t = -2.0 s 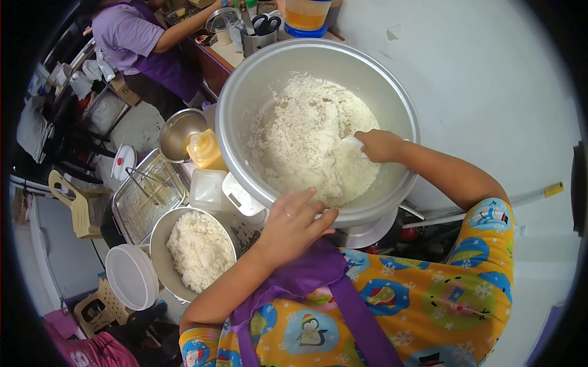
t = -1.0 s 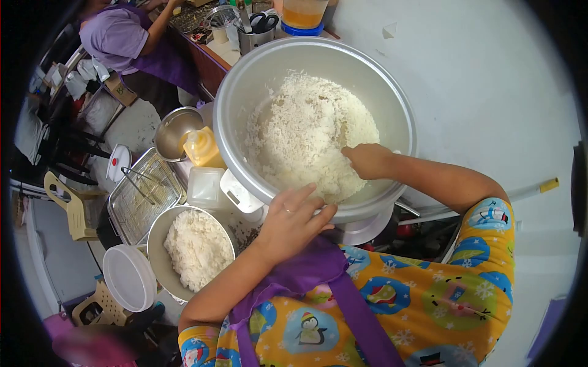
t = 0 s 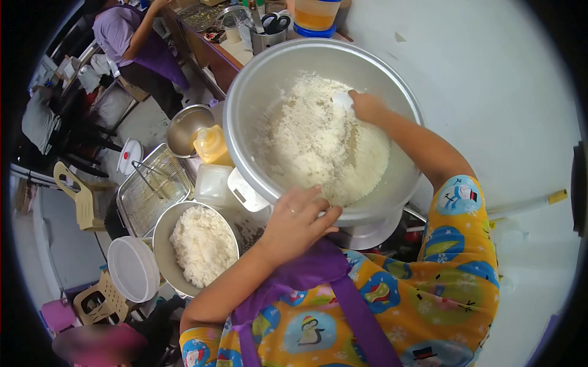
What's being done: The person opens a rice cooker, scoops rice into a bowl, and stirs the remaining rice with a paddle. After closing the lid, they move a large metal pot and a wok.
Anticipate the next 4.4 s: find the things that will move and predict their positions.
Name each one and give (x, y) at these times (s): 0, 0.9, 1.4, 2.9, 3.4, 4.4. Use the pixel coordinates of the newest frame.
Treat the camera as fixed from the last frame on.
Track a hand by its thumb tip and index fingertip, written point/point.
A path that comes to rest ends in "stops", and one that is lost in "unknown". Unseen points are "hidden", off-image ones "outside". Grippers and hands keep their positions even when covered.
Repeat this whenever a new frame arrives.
white plastic rice paddle: (346, 102) (338, 181) (338, 154) (181, 228) (326, 125) (322, 168)
left hand: (333, 228)/(337, 210) (332, 233)/(338, 212) (238, 251)/(230, 235) (177, 278)/(163, 269) (250, 245)/(237, 219) (286, 222)/(269, 180)
right hand: (355, 101)/(353, 94) (330, 186)/(327, 183) (331, 150)/(328, 150) (194, 229)/(180, 217) (335, 126)/(331, 110) (320, 164)/(310, 158)

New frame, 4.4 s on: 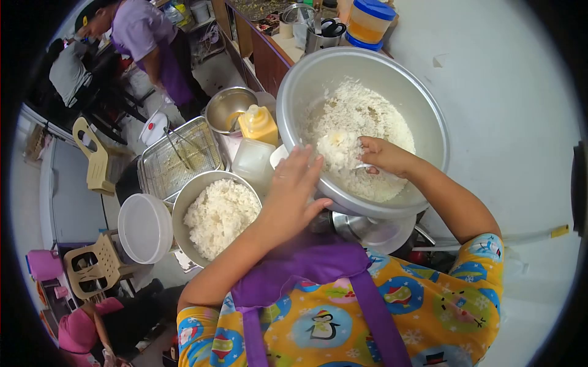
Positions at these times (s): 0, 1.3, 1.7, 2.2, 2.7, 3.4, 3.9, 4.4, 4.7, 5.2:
white plastic rice paddle: (358, 162) (214, 232) (220, 236) (210, 215) (330, 122) (365, 123) (354, 179) (359, 165) (365, 150) (351, 134)
left hand: (325, 200)/(321, 157) (202, 252)/(174, 240) (201, 251)/(173, 240) (202, 252)/(181, 238) (235, 228)/(224, 207) (334, 208)/(333, 167) (338, 207)/(334, 167) (334, 207)/(332, 166) (299, 215)/(296, 178) (200, 250)/(186, 234)
right hand: (358, 159)/(349, 152) (222, 225)/(202, 223) (234, 237)/(216, 235) (226, 213)/(207, 205) (344, 132)/(333, 105) (375, 131)/(367, 112) (356, 186)/(342, 170) (360, 174)/(350, 165) (364, 156)/(359, 144) (348, 144)/(342, 129)

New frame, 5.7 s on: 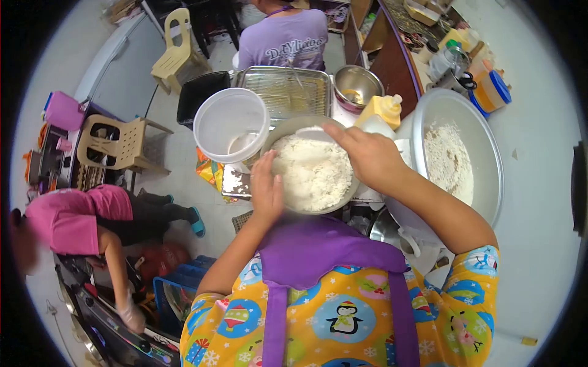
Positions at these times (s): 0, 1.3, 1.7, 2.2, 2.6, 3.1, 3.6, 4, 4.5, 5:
white plastic rice paddle: (323, 135) (328, 160) (314, 147) (454, 160) (428, 149) (434, 202) (453, 195) (413, 159) (328, 177) (325, 146)
left hand: (279, 177)/(272, 151) (278, 178)/(265, 148) (281, 179)/(269, 150) (411, 208)/(433, 179) (427, 212)/(441, 177) (424, 212)/(442, 175) (392, 189)/(411, 162) (291, 180)/(285, 151) (287, 182)/(279, 157) (286, 182)/(283, 157)
right hand: (351, 153)/(326, 128) (343, 166)/(318, 155) (345, 159)/(319, 139) (463, 168)/(462, 149) (434, 158)/(430, 140) (434, 207)/(427, 187) (455, 191)/(456, 178) (416, 162)/(417, 130) (344, 179)/(319, 168) (331, 152)/(310, 138)

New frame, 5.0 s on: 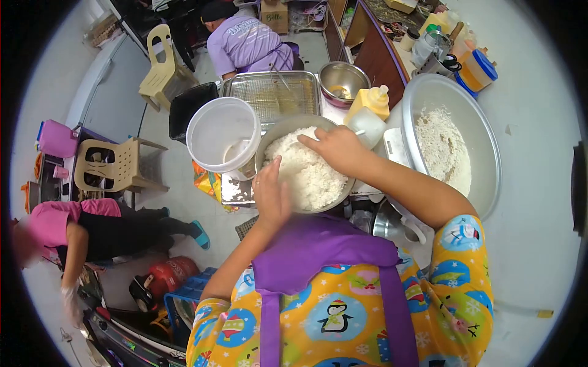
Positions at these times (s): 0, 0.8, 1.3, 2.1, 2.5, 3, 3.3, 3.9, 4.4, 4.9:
white plastic rice paddle: (317, 144) (452, 177) (441, 188) (431, 195) (438, 189) (456, 166) (423, 150) (301, 173) (327, 179) (318, 162)
left hand: (283, 183)/(276, 159) (417, 211)/(441, 185) (433, 211)/(453, 170) (433, 210)/(452, 170) (435, 209)/(451, 173) (324, 183)/(326, 157) (295, 180)/(282, 153) (292, 185)/(262, 158) (294, 186)/(261, 154) (286, 184)/(258, 154)
right hand: (324, 149)/(301, 138) (456, 183)/(451, 171) (447, 189)/(440, 183) (434, 191)/(427, 186) (441, 183)/(431, 176) (463, 159)/(453, 150) (431, 141)/(418, 127) (320, 179)/(299, 165) (333, 186)/(311, 174) (334, 169)/(311, 156)

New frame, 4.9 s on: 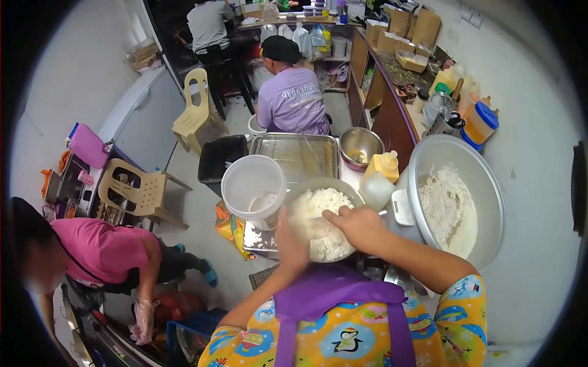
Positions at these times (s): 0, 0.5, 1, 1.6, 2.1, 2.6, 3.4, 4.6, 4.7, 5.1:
white plastic rice paddle: (333, 218) (394, 199) (448, 246) (430, 257) (428, 254) (434, 263) (423, 249) (451, 227) (460, 220) (418, 206)
left hand: (305, 236)/(283, 208) (347, 234)/(342, 204) (434, 263)/(454, 244) (432, 262)/(448, 245) (432, 262)/(447, 245) (432, 263)/(448, 244) (433, 261)/(446, 251) (341, 226)/(345, 211) (324, 225)/(327, 210) (306, 220)/(294, 198)
right hand: (345, 225)/(327, 214) (423, 210)/(418, 186) (464, 245)/(457, 238) (446, 244)/(439, 242) (443, 244)/(437, 241) (450, 252)/(445, 249) (443, 245)/(439, 236) (464, 219)/(460, 212) (471, 212)/(466, 206) (433, 198)/(428, 181)

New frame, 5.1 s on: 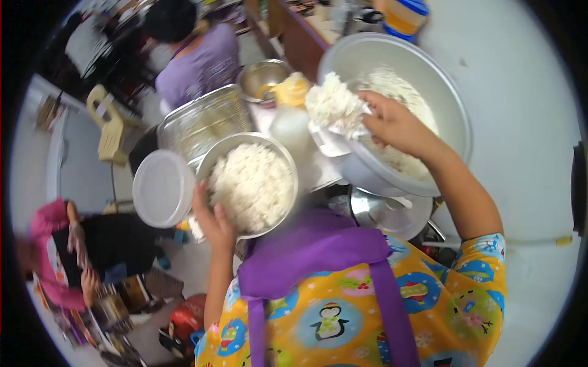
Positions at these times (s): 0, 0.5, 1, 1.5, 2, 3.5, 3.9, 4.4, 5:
white plastic rice paddle: (354, 125) (263, 191) (258, 184) (247, 169) (258, 196) (275, 186) stops
steel rice cooker lid with white handle: (390, 208) (390, 208) (390, 208) (390, 208) (390, 208) (407, 205) (461, 211) (515, 210) (550, 152)
right hand: (362, 116)/(349, 94) (270, 197)/(242, 192) (262, 197)/(240, 191) (252, 189)/(228, 175) (264, 242)/(264, 227) (412, 201)/(408, 199) (464, 215)/(460, 214) (521, 214)/(519, 206) (542, 129)/(538, 120)

